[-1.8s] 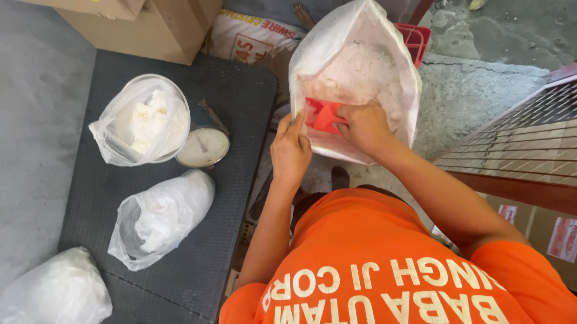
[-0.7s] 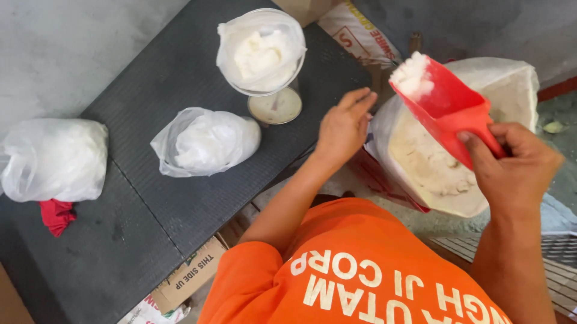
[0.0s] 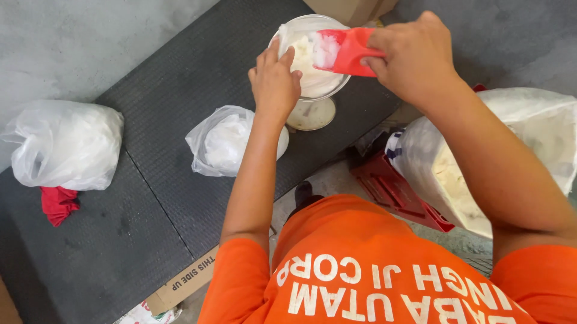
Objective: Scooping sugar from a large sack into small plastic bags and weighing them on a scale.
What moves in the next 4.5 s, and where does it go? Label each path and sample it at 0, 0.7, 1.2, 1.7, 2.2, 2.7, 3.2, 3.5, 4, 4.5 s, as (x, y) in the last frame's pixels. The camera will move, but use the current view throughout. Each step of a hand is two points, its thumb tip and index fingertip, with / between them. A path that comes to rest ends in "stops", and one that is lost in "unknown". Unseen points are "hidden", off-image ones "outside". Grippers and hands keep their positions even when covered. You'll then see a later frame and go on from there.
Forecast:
red plastic scoop: (347, 51) (318, 39) (332, 39) (452, 75) (532, 159) (493, 149) (486, 151) (469, 148) (464, 148) (501, 171)
left hand: (297, 75)/(292, 48) (290, 76)/(290, 44) (301, 78)/(292, 42) (374, 89)/(375, 60) (453, 154)/(464, 128) (439, 148)/(453, 126) stops
right hand: (367, 63)/(380, 54) (342, 38)/(345, 37) (357, 38)/(358, 37) (479, 102)/(492, 100) (537, 178)/(552, 181) (499, 162)/(496, 161) (496, 166)/(490, 163) (474, 164)/(475, 164) (467, 162)/(476, 161) (510, 189)/(525, 188)

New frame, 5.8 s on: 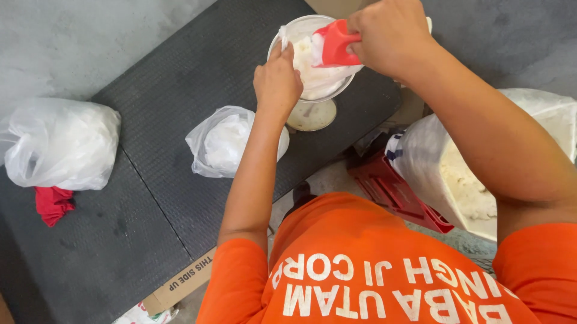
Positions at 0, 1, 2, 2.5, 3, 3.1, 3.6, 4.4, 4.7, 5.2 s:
red plastic scoop: (337, 45) (323, 52) (374, 43) (515, 124) (544, 166) (537, 170) (499, 163) (476, 154) stops
left hand: (295, 74)/(289, 45) (285, 77)/(288, 42) (309, 73)/(302, 33) (436, 134)/(454, 104) (466, 160)/(484, 134) (465, 160)/(482, 135) (458, 159)/(473, 136) stops
right hand: (348, 51)/(360, 38) (349, 50)/(349, 48) (402, 60)/(414, 49) (535, 148)/(544, 146) (563, 187)/outside (551, 186)/(567, 187) (508, 176)/(510, 176) (477, 167)/(485, 167) stops

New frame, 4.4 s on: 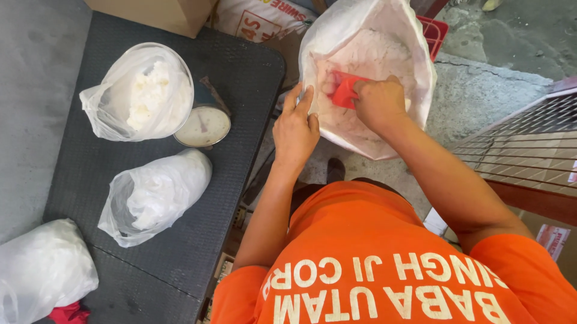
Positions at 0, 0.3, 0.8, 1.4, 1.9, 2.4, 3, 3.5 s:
red plastic scoop: (346, 89) (345, 91) (342, 88) (335, 107) (332, 104) (360, 111) (264, 88) (139, 85)
left hand: (312, 115)/(310, 88) (311, 115)/(310, 87) (311, 116)/(310, 88) (309, 116)/(308, 90) (308, 118)/(307, 91) (304, 118)/(303, 93) (200, 119)/(181, 91) (99, 130)/(70, 103)
right hand: (355, 100)/(360, 97) (352, 102)/(358, 98) (350, 100)/(358, 98) (349, 116)/(355, 111) (341, 116)/(347, 113) (378, 126)/(388, 118) (291, 100)/(304, 92) (166, 84)/(164, 68)

